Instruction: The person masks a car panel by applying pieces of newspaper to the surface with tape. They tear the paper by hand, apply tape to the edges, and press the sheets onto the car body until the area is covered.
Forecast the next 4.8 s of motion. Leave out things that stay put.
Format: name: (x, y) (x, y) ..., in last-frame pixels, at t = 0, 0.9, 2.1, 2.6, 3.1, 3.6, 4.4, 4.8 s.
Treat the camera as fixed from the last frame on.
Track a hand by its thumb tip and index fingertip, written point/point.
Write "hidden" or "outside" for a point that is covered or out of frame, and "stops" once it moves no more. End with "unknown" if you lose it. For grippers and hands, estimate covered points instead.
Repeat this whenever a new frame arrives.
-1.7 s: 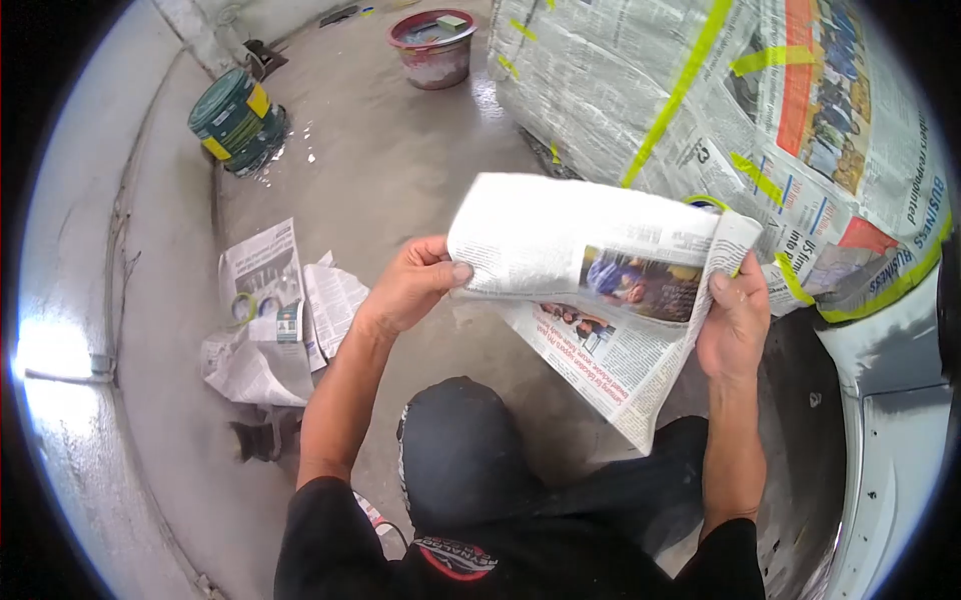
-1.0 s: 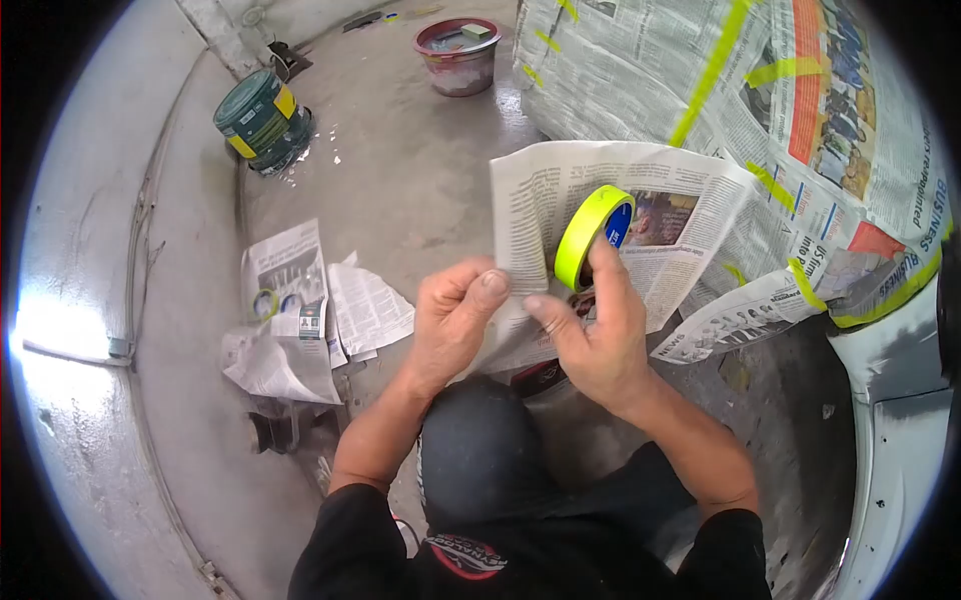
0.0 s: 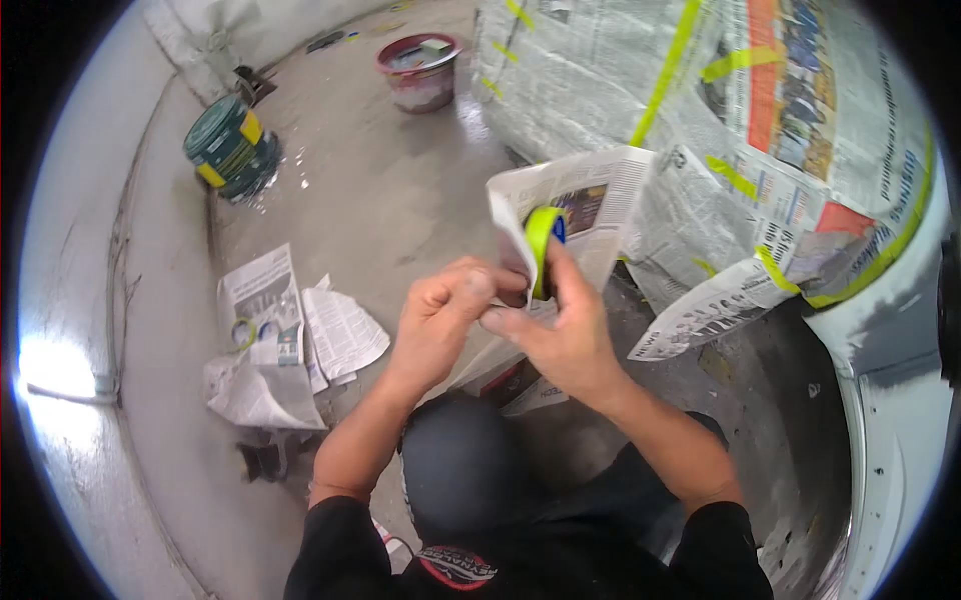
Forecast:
newspaper sheet with colour photos: (586, 217) (598, 348) (522, 294) (520, 293) (545, 370) (534, 369) (516, 361) (523, 363)
neon yellow masking tape roll: (545, 247) hidden (672, 275) (651, 270) (611, 247) (583, 239) (562, 273) (552, 273)
left hand: (489, 277)/(518, 280) (592, 212)/(597, 220) (339, 215)/(340, 214) (342, 183)/(346, 178) (587, 291)/(587, 262) (582, 294)/(586, 278) (537, 269)/(560, 231) (522, 259)/(531, 231)
right hand: (499, 303)/(522, 241) (769, 362)/(738, 301) (665, 302)/(665, 235) (645, 291)/(653, 231) (613, 301)/(635, 213) (605, 298)/(597, 241) (592, 301)/(576, 296) (578, 319)/(566, 301)

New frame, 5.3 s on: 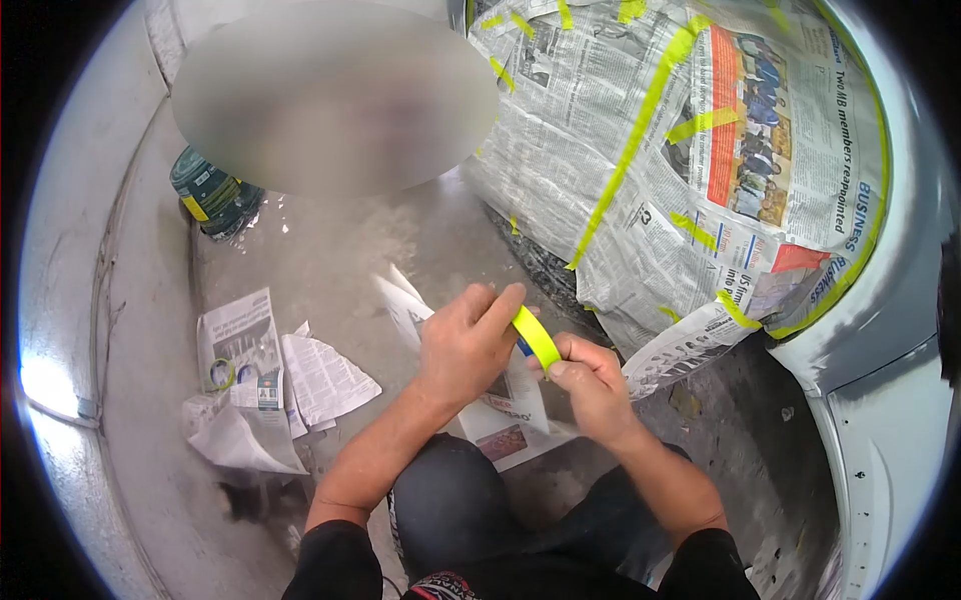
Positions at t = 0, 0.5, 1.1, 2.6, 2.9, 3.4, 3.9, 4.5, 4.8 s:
newspaper sheet with colour photos: (503, 408) (514, 406) (521, 427) (528, 426) (549, 434) (571, 454) (556, 419) (508, 380) (511, 392)
neon yellow masking tape roll: (532, 339) (523, 336) (525, 344) (548, 298) (533, 303) (577, 315) (560, 321) (577, 298) (553, 343)
left hand: (515, 316)/(517, 293) (507, 306)/(505, 306) (501, 318)/(514, 300) (543, 345)/(539, 312) (532, 346)/(529, 332) (549, 365)/(551, 355) (543, 350)/(538, 338) (486, 294)/(494, 293) (491, 300)/(495, 303)
right hand: (555, 375)/(534, 369) (555, 379)/(539, 367) (552, 380)/(536, 374) (563, 328)/(555, 307) (559, 334)/(579, 278) (563, 372)/(570, 352) (599, 357)/(599, 329) (562, 360)/(565, 341) (559, 402)/(577, 384)

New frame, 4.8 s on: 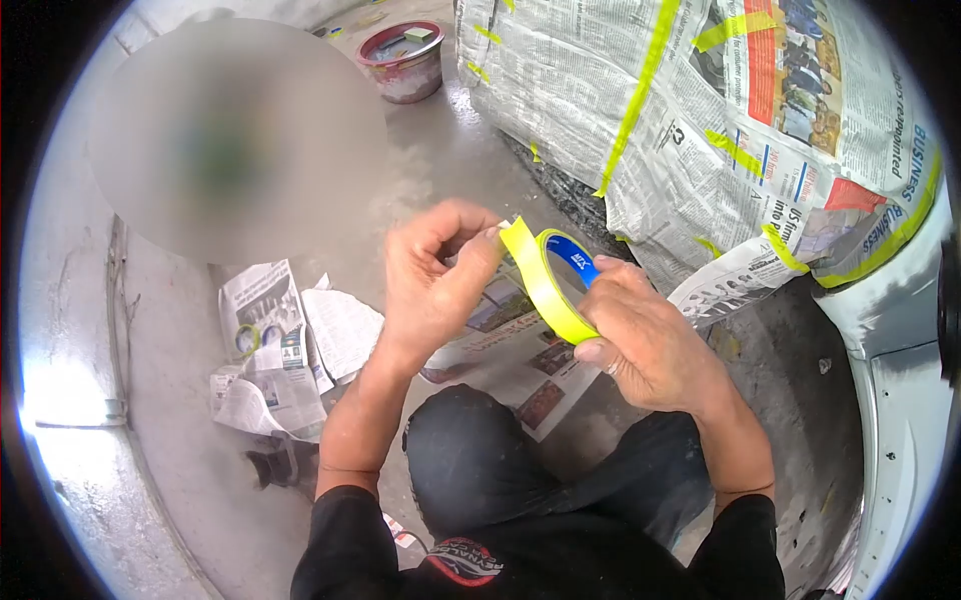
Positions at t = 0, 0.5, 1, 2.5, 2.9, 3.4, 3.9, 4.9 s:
newspaper sheet with colour photos: (518, 345) (517, 351) (510, 322) (647, 340) (644, 342) (554, 341) (522, 380) (519, 373)
neon yellow masking tape roll: (566, 285) (563, 283) (596, 284) (585, 343) (603, 363) (674, 348) (649, 346) (637, 336)
left hand: (489, 235)/(495, 239) (498, 242)/(492, 246) (498, 201)/(489, 202) (522, 379)/(539, 351) (532, 381)/(538, 378) (480, 389)/(491, 381) (468, 443)/(483, 423) (422, 358)/(427, 289)
right hand: (573, 358)/(597, 335) (573, 346)/(584, 318) (603, 308)/(595, 251) (542, 386)/(546, 367) (565, 422)/(566, 360) (659, 372)/(661, 311) (640, 361)/(629, 333) (593, 364)/(599, 356)

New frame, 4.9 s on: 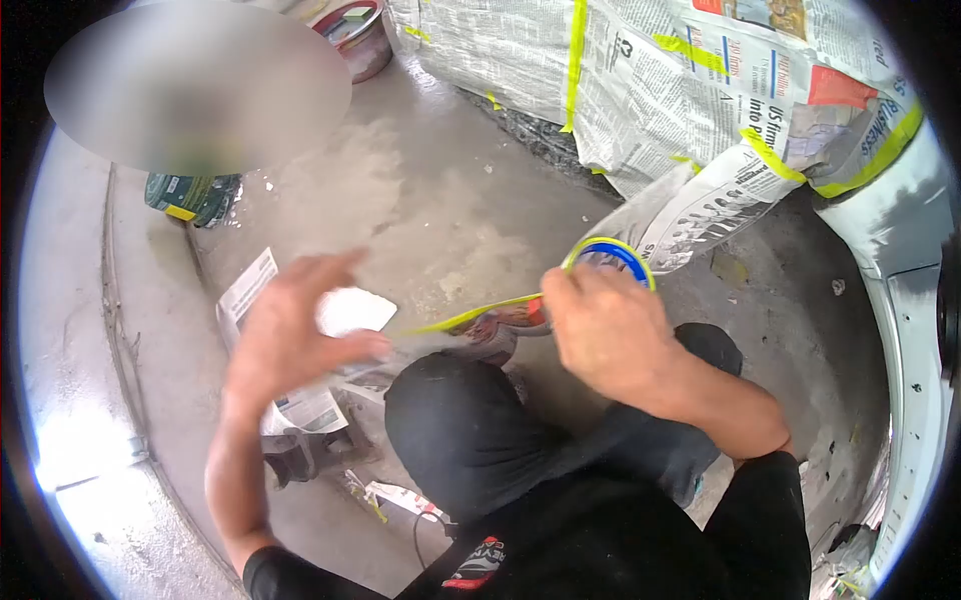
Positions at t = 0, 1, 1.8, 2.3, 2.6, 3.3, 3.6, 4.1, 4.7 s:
newspaper sheet with colour photos: (480, 330) (511, 325) (565, 289) (591, 274) (545, 218) (388, 327) (306, 231) (325, 73) (460, 56)
neon yellow masking tape roll: (608, 270) (666, 279) (759, 270) (804, 299) (707, 203) (870, 249) hidden (804, 76) (737, 104)
left hand: (374, 330)/(365, 259) (459, 389)/(458, 386) (427, 313)/(451, 286) (494, 288)/(503, 275) (518, 254)/(509, 237) (170, 398)/(209, 255) (166, 299)/(180, 263) (223, 87)/(233, 81) (362, 21)/(366, 24)
right hand: (561, 308)/(567, 298) (661, 303)/(639, 256) (725, 298)/(721, 272) (786, 322)/(777, 274) (713, 262)/(701, 228) (884, 377)/(866, 349) unknown

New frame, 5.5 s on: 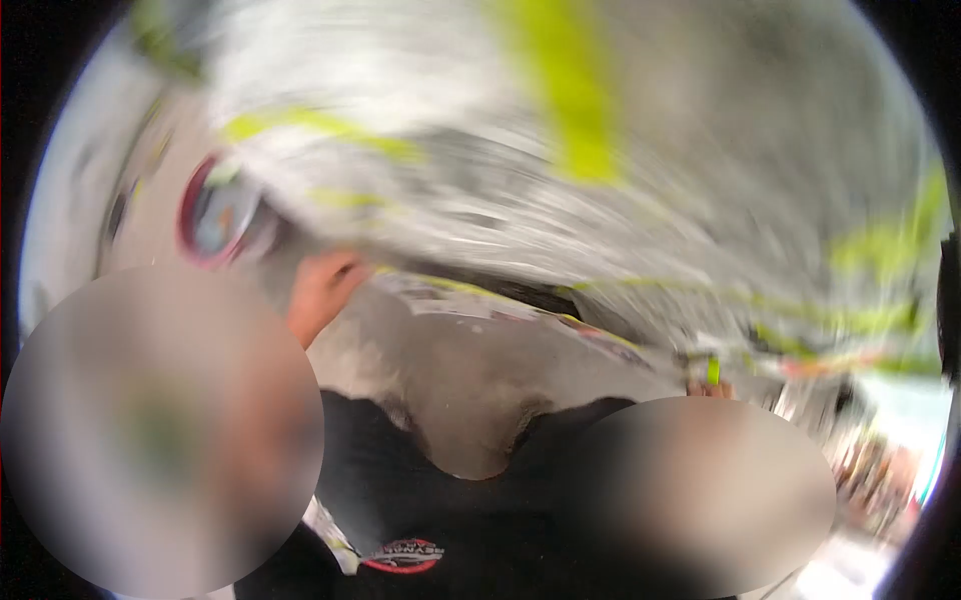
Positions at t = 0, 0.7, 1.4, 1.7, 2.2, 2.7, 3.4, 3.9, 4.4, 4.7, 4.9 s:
newspaper sheet with colour photos: (503, 307) (529, 318) (514, 297) (519, 300) (527, 299) (518, 295) (539, 300) (520, 285) (518, 287) (522, 293) (527, 294)
left hand: (365, 270)/(359, 264) (393, 264)/(387, 263) (385, 268)/(377, 262) (378, 257)/(372, 251) (394, 230)/(375, 242) (489, 354)/(524, 333) (574, 326)/(617, 297) (426, 273)/(452, 238) (399, 279)/(420, 240) (542, 328)/(583, 301) (560, 315)/(606, 290)
right hand: (694, 383)/(699, 386) (699, 374)/(703, 382) (695, 361)/(699, 372) (693, 360)/(697, 370) (691, 355)/(698, 364) stops

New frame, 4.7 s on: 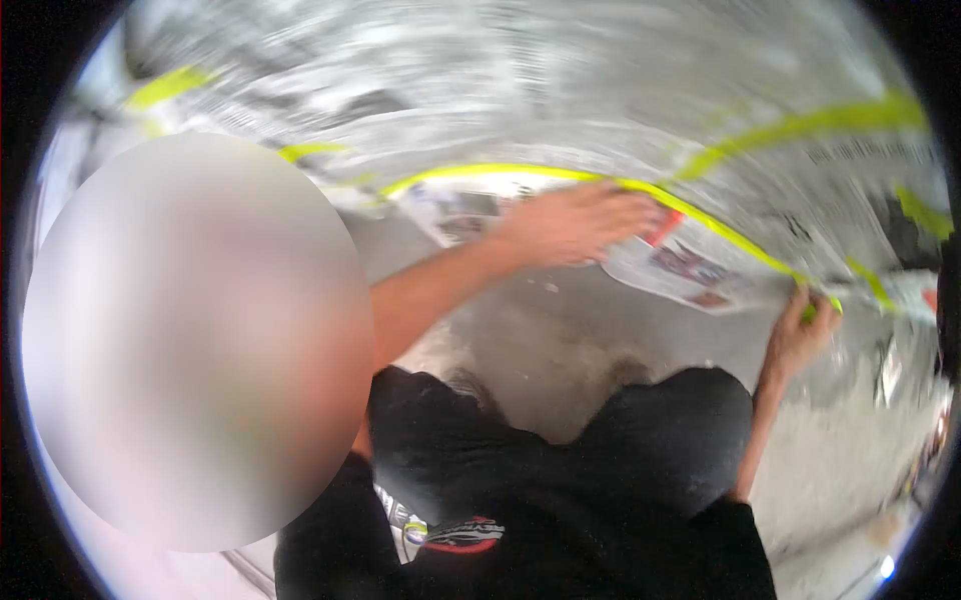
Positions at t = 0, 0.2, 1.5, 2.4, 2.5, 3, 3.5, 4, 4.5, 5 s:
newspaper sheet with colour photos: (601, 240) (592, 243) (601, 195) stops
neon yellow masking tape roll: (818, 307) (818, 308) (822, 343) (591, 208) (582, 211) (566, 215) (557, 229) (544, 253) (572, 244) (629, 305)
left hand: (602, 262)/(647, 218) (625, 245)/(674, 201) (445, 242)/(462, 193) (598, 295)/(622, 233) (590, 294)/(610, 231) (587, 292)/(597, 230) (582, 294)/(593, 237) (548, 306)/(581, 254) (545, 287)/(552, 259) (600, 345)/(602, 311)
right hand: (801, 284)/(808, 291) (803, 284)/(810, 296) (816, 327)/(824, 325) (623, 277)/(648, 259) (620, 272)/(648, 265) (610, 269)/(634, 252) (610, 278)/(614, 266) (590, 289)/(582, 242) (642, 312)/(654, 270) (671, 324)/(684, 273)

